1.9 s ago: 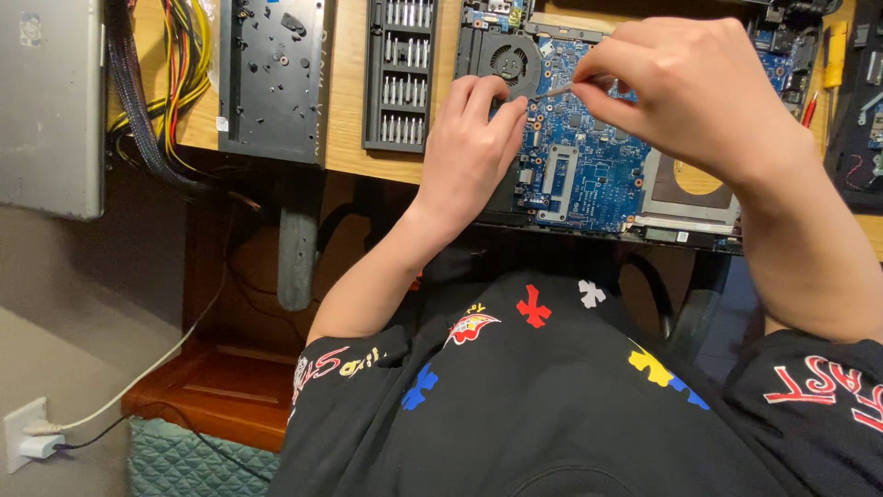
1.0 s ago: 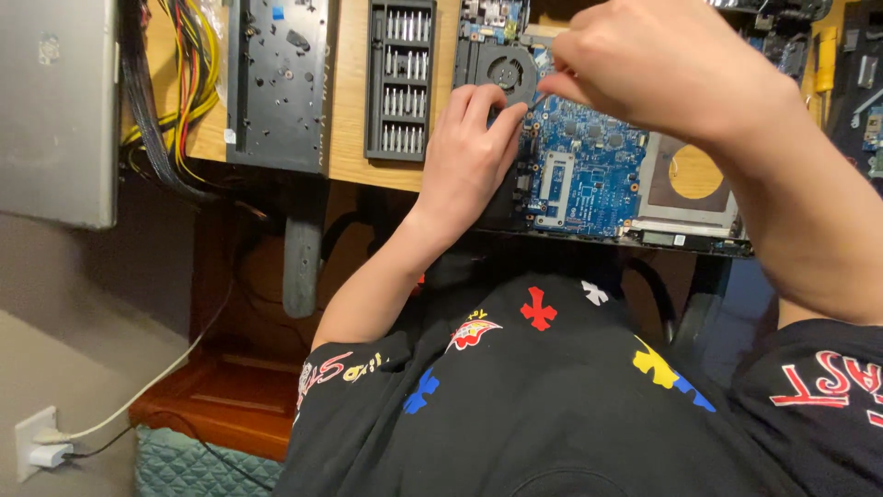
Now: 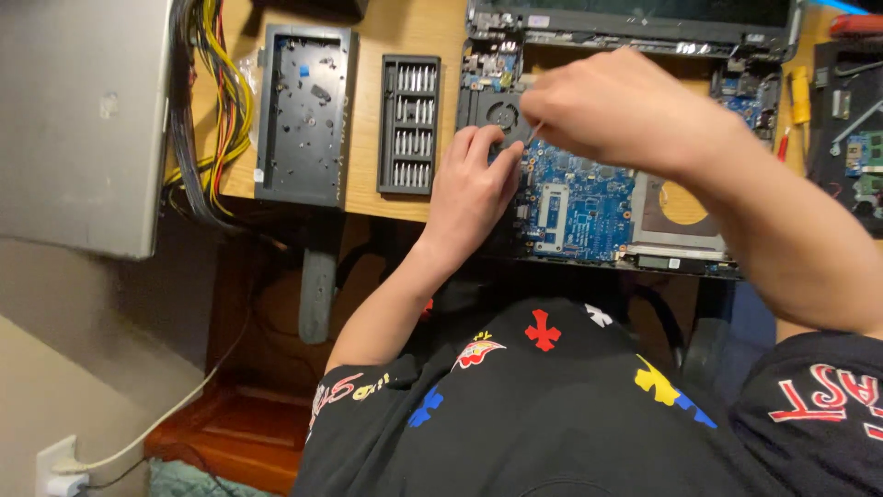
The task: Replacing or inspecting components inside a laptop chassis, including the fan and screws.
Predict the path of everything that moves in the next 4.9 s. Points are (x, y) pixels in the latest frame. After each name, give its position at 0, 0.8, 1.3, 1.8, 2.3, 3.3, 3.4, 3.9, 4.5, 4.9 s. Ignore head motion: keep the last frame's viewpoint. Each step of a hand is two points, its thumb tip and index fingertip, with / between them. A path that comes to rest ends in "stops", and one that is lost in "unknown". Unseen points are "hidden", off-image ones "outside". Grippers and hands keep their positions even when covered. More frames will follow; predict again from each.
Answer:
silver precision screwdriver: (534, 133) hidden hidden (693, 254) (796, 195) (776, 184) stops
left hand: (513, 168)/(516, 147) (513, 164)/(518, 142) (512, 168)/(524, 139) (522, 189)/(520, 145) (597, 284)/(631, 222) (568, 233)/(624, 201) (570, 232)/(625, 201) (567, 233)/(624, 199) (566, 250)/(615, 202) (556, 244)/(606, 187)
right hand: (542, 135)/(552, 112) (532, 134)/(563, 104) (551, 131)/(573, 116) (741, 240)/(730, 246) (815, 215)/(822, 197) (721, 212)/(723, 201) (694, 213)/(697, 197) (681, 211)/(685, 204) (651, 241)/(659, 219) (607, 264)/(627, 206)

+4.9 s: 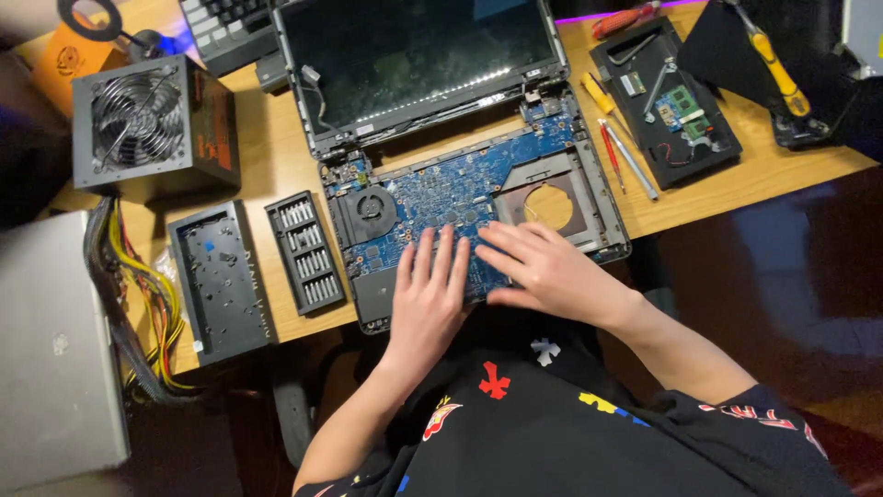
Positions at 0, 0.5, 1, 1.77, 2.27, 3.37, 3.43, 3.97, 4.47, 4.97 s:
yellow-handled cleaning brush: (767, 55) (767, 55) (767, 55) (767, 55) (767, 55) (767, 55) (767, 55) (767, 55) (609, 156) (457, 253)
left hand: (461, 297)/(463, 240) (452, 303)/(459, 248) (457, 307)/(458, 256) (423, 283)/(421, 253) (419, 285)/(418, 262) (402, 345)/(375, 303) (400, 345)/(376, 305) (420, 317)/(388, 284) (456, 324)/(420, 277) (447, 317)/(414, 279)
right hand: (494, 301)/(480, 250) (525, 299)/(486, 256) (508, 303)/(488, 260) (654, 194)/(655, 181) (651, 202)/(642, 190) (607, 217)/(602, 201) (609, 216)/(604, 205) (662, 147)/(656, 140) (747, 95)/(760, 100) (530, 251)/(503, 232)

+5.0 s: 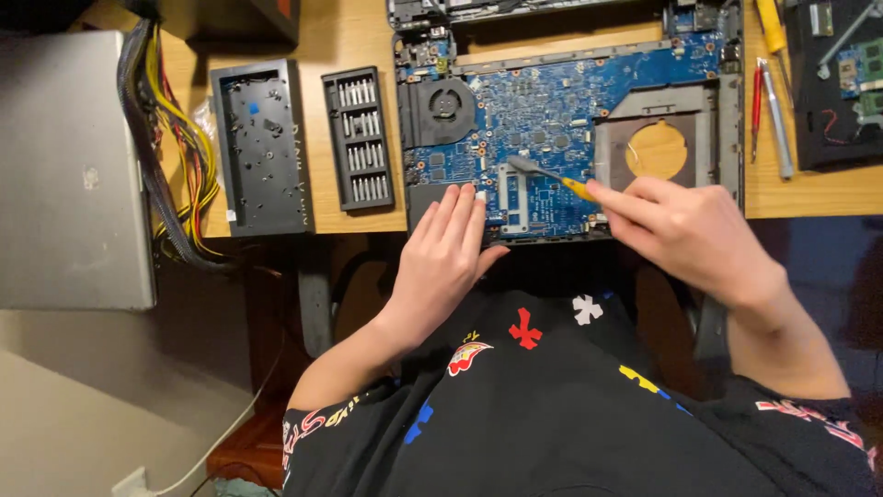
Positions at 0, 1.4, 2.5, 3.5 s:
yellow-handled cleaning brush: (574, 185) (722, 82) (493, 172) (454, 142)
right hand: (621, 200)/(599, 170) (709, 122)/(715, 96) (527, 190)/(512, 163) (495, 177)/(477, 148)

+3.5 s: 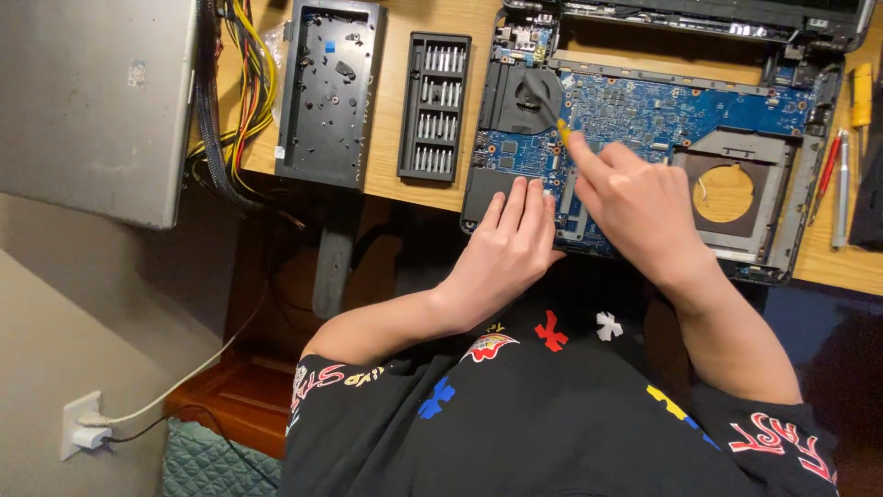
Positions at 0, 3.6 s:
left hand: (553, 255)/(543, 194) (443, 134)/(440, 80)
right hand: (580, 177)/(571, 143) outside

